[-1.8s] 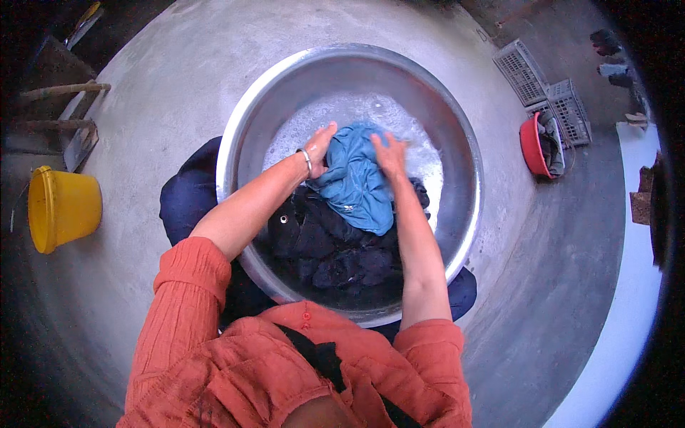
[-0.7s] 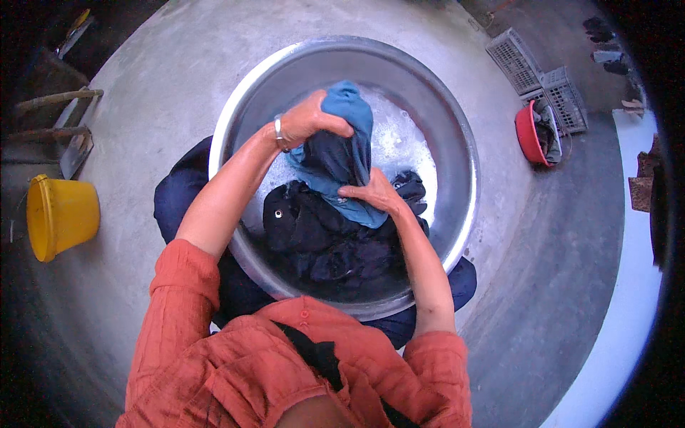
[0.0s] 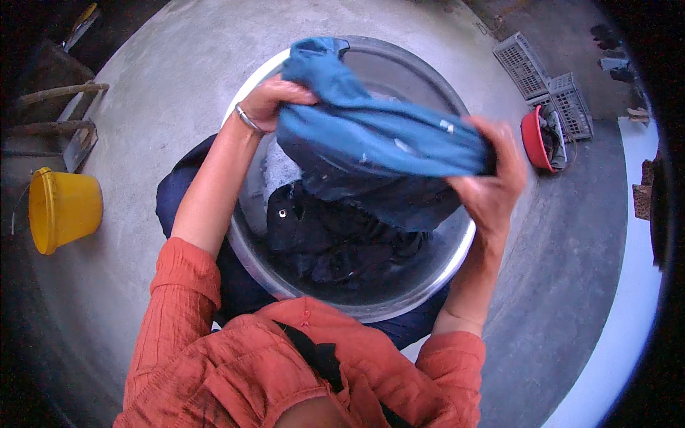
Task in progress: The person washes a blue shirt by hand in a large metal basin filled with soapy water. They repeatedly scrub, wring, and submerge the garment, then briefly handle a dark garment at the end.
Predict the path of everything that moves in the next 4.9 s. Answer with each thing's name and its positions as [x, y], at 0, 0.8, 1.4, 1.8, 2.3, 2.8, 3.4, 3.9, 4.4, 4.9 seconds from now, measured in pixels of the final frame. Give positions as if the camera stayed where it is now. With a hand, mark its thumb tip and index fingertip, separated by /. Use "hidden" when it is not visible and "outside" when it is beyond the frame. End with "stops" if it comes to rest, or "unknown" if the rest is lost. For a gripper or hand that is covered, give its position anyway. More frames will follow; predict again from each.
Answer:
blue shirt: [380, 144] [359, 166] [341, 164] [351, 161] [355, 164] [321, 147] [349, 159] [352, 159] [358, 175] [393, 221]
left hand: [309, 100]/[330, 83] [344, 132]/[343, 132] [344, 122]/[355, 133] [341, 115]/[355, 135] [352, 123]/[361, 137] [319, 111]/[339, 130] [336, 116]/[349, 133] [355, 127]/[359, 141] [350, 204]/[347, 180] [365, 226]/[402, 208]
right hand: [440, 150]/[468, 123] [390, 129]/[408, 130] [357, 118]/[366, 122] [363, 138]/[373, 129] [374, 114]/[385, 118] [296, 154]/[309, 147] [368, 137]/[387, 125] [374, 115]/[376, 120] [379, 188]/[397, 158] [451, 255]/[450, 201]

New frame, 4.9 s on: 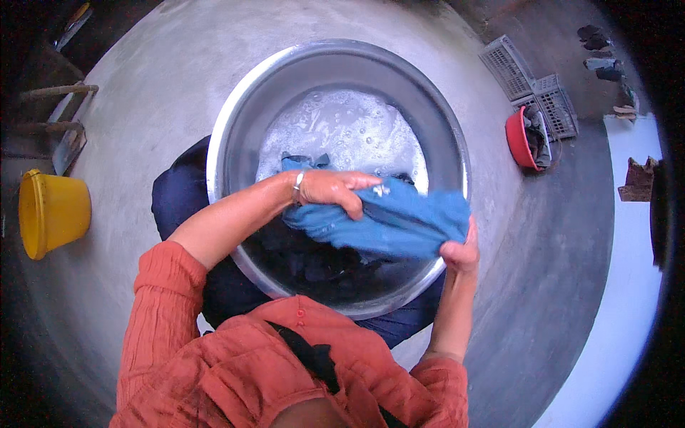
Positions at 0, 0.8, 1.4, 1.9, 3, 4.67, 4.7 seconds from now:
blue shirt: [385, 217] [333, 157] [317, 184] [344, 166] [322, 169] [322, 170] [330, 170]
left hand: [359, 223]/[394, 205] [303, 139]/[295, 117] [318, 114]/[328, 136] [323, 127]/[324, 139] [316, 115]/[335, 132] [314, 113]/[327, 136] [312, 111]/[322, 138]
right hand: [443, 248]/[440, 197] [374, 138]/[373, 125] [312, 157]/[320, 147] [396, 135]/[414, 138] [318, 149]/[327, 133] [312, 152]/[321, 142] [299, 157]/[309, 148]

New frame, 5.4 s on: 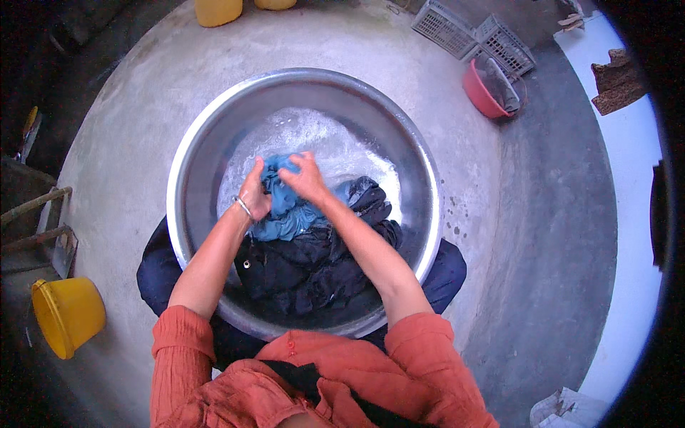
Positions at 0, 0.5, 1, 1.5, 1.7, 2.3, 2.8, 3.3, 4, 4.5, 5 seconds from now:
blue shirt: [284, 201] [294, 194] [271, 195] [302, 192] [286, 201] [300, 189] [265, 199] [300, 187] [298, 191] [269, 196] [297, 190]
left hand: [260, 156]/[285, 166] [277, 163]/[288, 168] [254, 156]/[272, 178] [268, 160]/[288, 168] [261, 156]/[287, 164] [273, 155]/[283, 164] [258, 159]/[266, 182] [263, 159]/[276, 168] [279, 159]/[293, 166] [251, 156]/[270, 175] [267, 161]/[287, 168]
right hand: [282, 174]/[287, 164] [302, 144]/[311, 141] [245, 210]/[255, 203] [319, 148]/[335, 135] [280, 173]/[286, 163] [316, 138]/[328, 133] [242, 212]/[248, 203] [323, 146]/[341, 134] [304, 148]/[317, 144] [249, 200]/[256, 189] [314, 150]/[331, 138]

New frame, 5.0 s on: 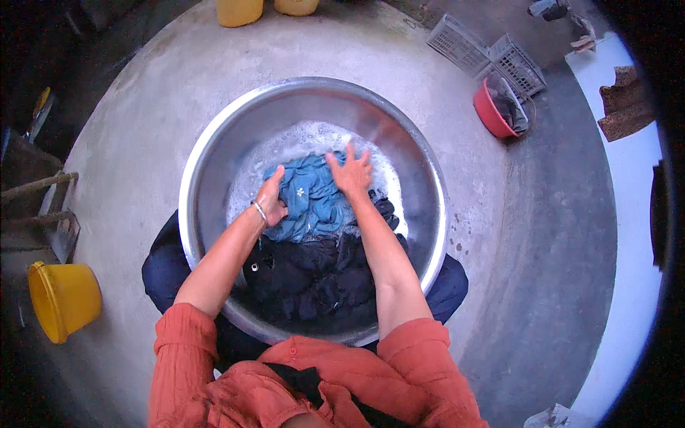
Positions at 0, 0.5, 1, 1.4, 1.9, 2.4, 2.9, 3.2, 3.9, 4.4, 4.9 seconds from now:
blue shirt: [308, 198] [308, 212] [307, 203] [295, 199] [314, 190] [297, 184] [329, 189] [324, 199] [303, 209] [319, 201] [318, 215]
left hand: [282, 166]/[301, 175] [275, 168]/[288, 182] [283, 164]/[300, 176] [283, 169]/[293, 184] [321, 213]/[317, 190] [278, 150]/[287, 143] [292, 177]/[291, 160] [296, 200]/[283, 189] [275, 165]/[289, 172] [282, 162]/[292, 170] [280, 166]/[294, 179]
right hand: [328, 159]/[346, 149] [261, 201]/[271, 197] [312, 174]/[323, 163] [286, 174]/[294, 177] [315, 184]/[329, 155] [342, 197]/[344, 187] [377, 153]/[383, 134] [352, 166]/[366, 148] [294, 184]/[298, 174] [338, 147]/[353, 144] [264, 214]/[270, 207]

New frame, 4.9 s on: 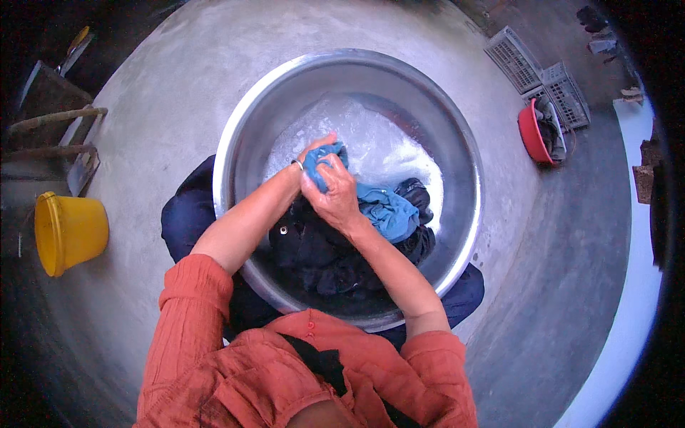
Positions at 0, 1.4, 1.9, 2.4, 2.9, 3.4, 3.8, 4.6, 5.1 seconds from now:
blue shirt: [359, 190] [343, 181] [355, 180] [355, 190] [356, 173] [349, 181] [353, 177] [361, 177] [359, 180]
left hand: [327, 133]/[338, 150] [320, 126]/[329, 136] [336, 132]/[346, 144] [322, 128]/[329, 152] [323, 134]/[329, 146] [336, 138]/[344, 155] [327, 128]/[335, 138] [327, 132]/[337, 145] [355, 145]/[358, 157]
right hand: [306, 177]/[313, 172] [336, 147]/[343, 137] [368, 128]/[379, 127] [300, 176]/[310, 165] [378, 135]/[396, 127] [341, 138]/[348, 145] [363, 137]/[376, 128] [378, 136]/[392, 130] [374, 125]/[375, 130]

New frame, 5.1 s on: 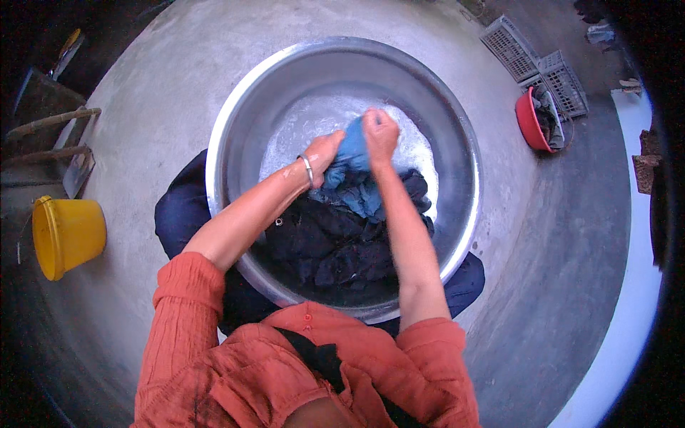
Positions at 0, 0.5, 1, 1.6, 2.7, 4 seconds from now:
blue shirt: [353, 169] [346, 187] [356, 188] [355, 155] [312, 152] [349, 152]
left hand: [348, 133]/[352, 145] [323, 189]/[326, 181] [343, 192]/[345, 189] [312, 145]/[316, 114] [317, 117]/[324, 138] [322, 120]/[337, 136]
right hand: [368, 113]/[368, 118] [361, 162]/[370, 143] [388, 204]/[394, 193] [419, 160]/[430, 142] [296, 160]/[303, 156] [377, 133]/[397, 126]

